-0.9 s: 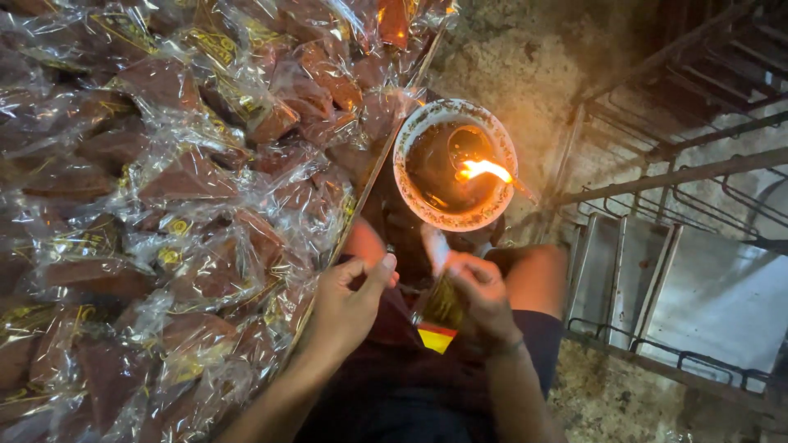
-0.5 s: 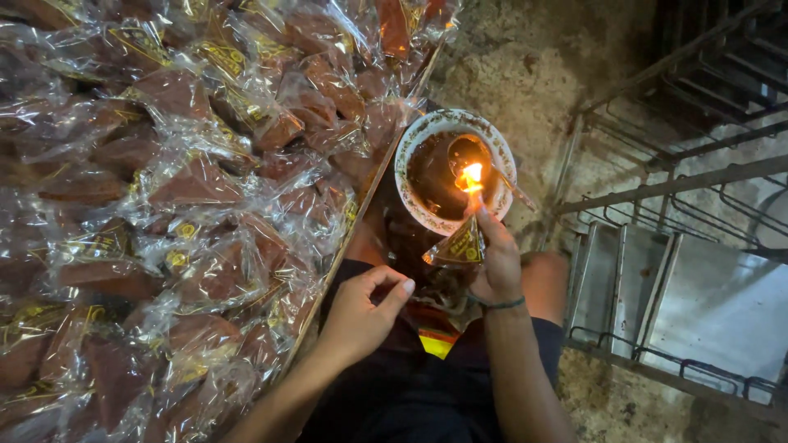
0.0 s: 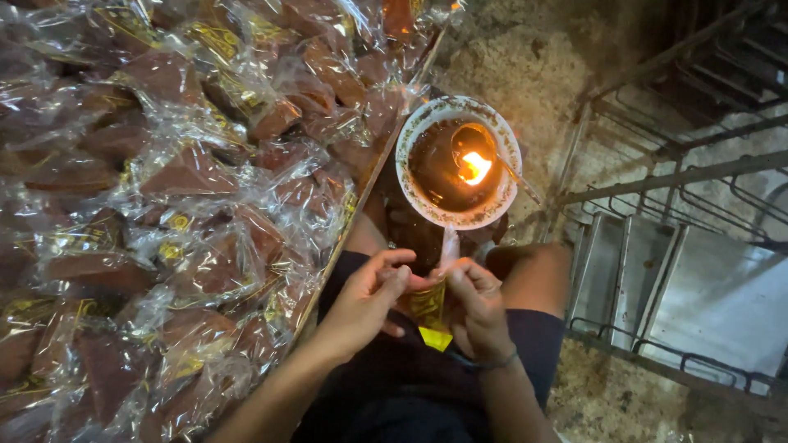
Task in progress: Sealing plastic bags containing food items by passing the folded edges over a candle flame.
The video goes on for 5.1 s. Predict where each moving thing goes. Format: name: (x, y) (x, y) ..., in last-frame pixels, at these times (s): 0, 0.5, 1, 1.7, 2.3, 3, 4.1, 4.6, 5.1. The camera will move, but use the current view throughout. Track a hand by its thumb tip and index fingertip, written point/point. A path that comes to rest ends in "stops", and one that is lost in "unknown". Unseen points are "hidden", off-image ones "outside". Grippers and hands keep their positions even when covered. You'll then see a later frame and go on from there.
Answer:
clear bag with brown triangular food and gold label: (433, 293) (429, 276) (428, 300) hidden hidden hidden hidden hidden hidden
clear bag with brown triangular food and gold label: (191, 174) (191, 174) (191, 174) (191, 174) (191, 174) (232, 208) (449, 321) (431, 308) (448, 350)
left hand: (408, 272)/(416, 260) (414, 274)/(414, 262) (421, 292)/(418, 281) (365, 243)/(364, 242) (266, 171)/(192, 142) (299, 206)/(262, 191) (467, 341)/(468, 308) (423, 279)/(419, 290) (401, 261)/(423, 279)
right hand: (454, 274)/(446, 279) (456, 291)/(444, 306) (438, 288)/(441, 316) (423, 325)/(422, 309) (433, 315)/(434, 308) (437, 313)/(436, 305) (461, 297)/(432, 290) (440, 326)/(432, 302) (466, 322)/(470, 338)

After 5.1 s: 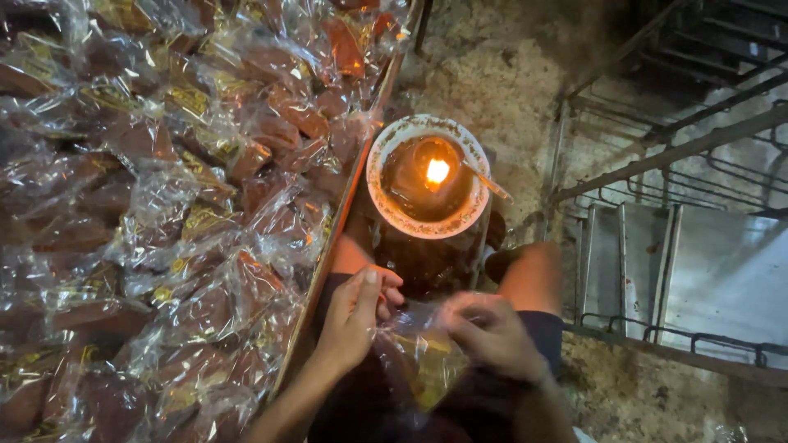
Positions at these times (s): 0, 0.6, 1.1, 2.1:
clear bag with brown triangular food and gold label: (419, 348) (403, 310) (390, 291) (390, 310)
left hand: (372, 271)/(400, 287) (402, 288)/(407, 277) (373, 266)/(381, 266) (375, 271)/(389, 301)
right hand: (440, 321)/(447, 336) (444, 293)/(436, 311) (450, 290)/(462, 262) (430, 302)/(442, 303)

